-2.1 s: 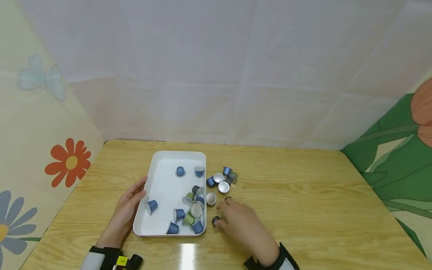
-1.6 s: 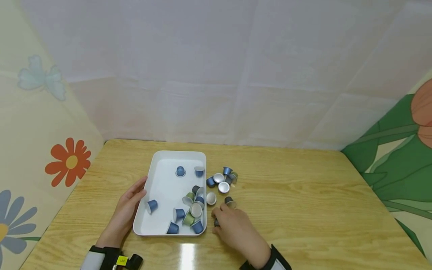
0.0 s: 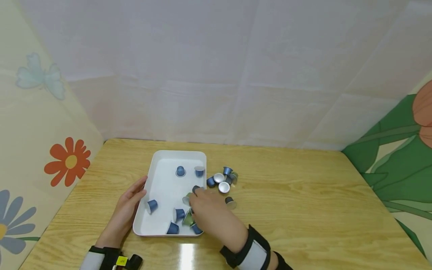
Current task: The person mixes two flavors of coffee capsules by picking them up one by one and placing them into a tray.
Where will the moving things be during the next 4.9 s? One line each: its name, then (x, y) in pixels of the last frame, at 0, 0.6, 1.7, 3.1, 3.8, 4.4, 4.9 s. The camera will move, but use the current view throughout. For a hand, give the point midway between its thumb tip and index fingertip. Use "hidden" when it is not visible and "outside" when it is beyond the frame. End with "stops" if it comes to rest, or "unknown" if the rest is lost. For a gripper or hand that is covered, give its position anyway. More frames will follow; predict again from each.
right hand: (201, 212) (197, 211) (197, 221) (229, 202) stops

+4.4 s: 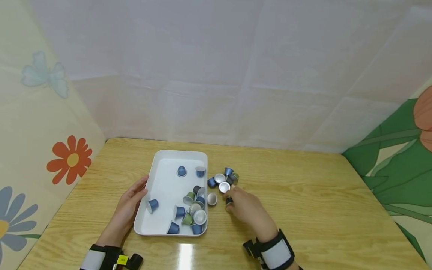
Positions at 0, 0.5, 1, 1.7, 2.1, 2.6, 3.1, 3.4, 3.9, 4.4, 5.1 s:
dark gray coffee capsule: (229, 201) (228, 198) (216, 195) (197, 194) (192, 198) stops
right hand: (234, 205) (232, 202) (220, 197) (203, 196) (204, 197) (205, 195) (216, 188) (224, 185) (236, 178) (243, 178) (242, 180)

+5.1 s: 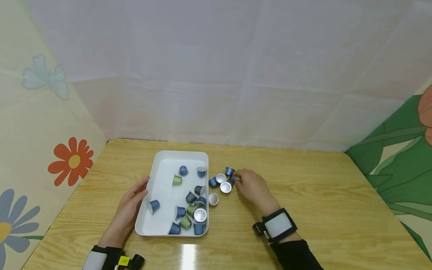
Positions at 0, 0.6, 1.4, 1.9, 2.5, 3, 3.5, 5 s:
green coffee capsule: (237, 178) (240, 178) (240, 181) (215, 190) (191, 209) (179, 218) stops
right hand: (244, 179) (246, 178) (244, 180) (221, 191) (198, 211) (190, 219) (190, 220) (216, 196)

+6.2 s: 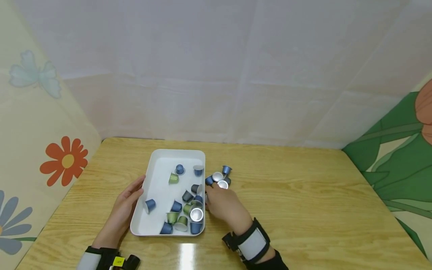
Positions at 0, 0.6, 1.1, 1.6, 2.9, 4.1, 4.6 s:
blue coffee capsule: (207, 198) (208, 197) (211, 197) (200, 200) (168, 224) stops
right hand: (214, 197) (217, 198) (219, 198) (208, 199) (178, 226) (192, 207) (213, 192)

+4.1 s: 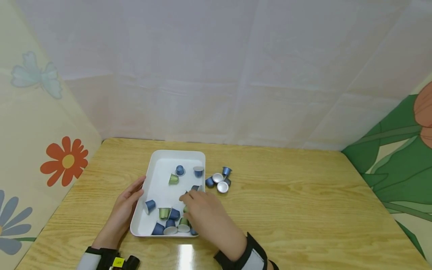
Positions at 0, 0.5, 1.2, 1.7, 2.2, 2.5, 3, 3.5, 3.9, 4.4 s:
green coffee capsule: (223, 187) (221, 187) (219, 187) (219, 188) (217, 193) (217, 193) (216, 192) (215, 189) (207, 190) (191, 202)
right hand: (192, 208) (214, 193) (227, 189) (228, 192) (225, 192) (225, 192) (224, 192) (224, 190) (217, 192) (201, 205)

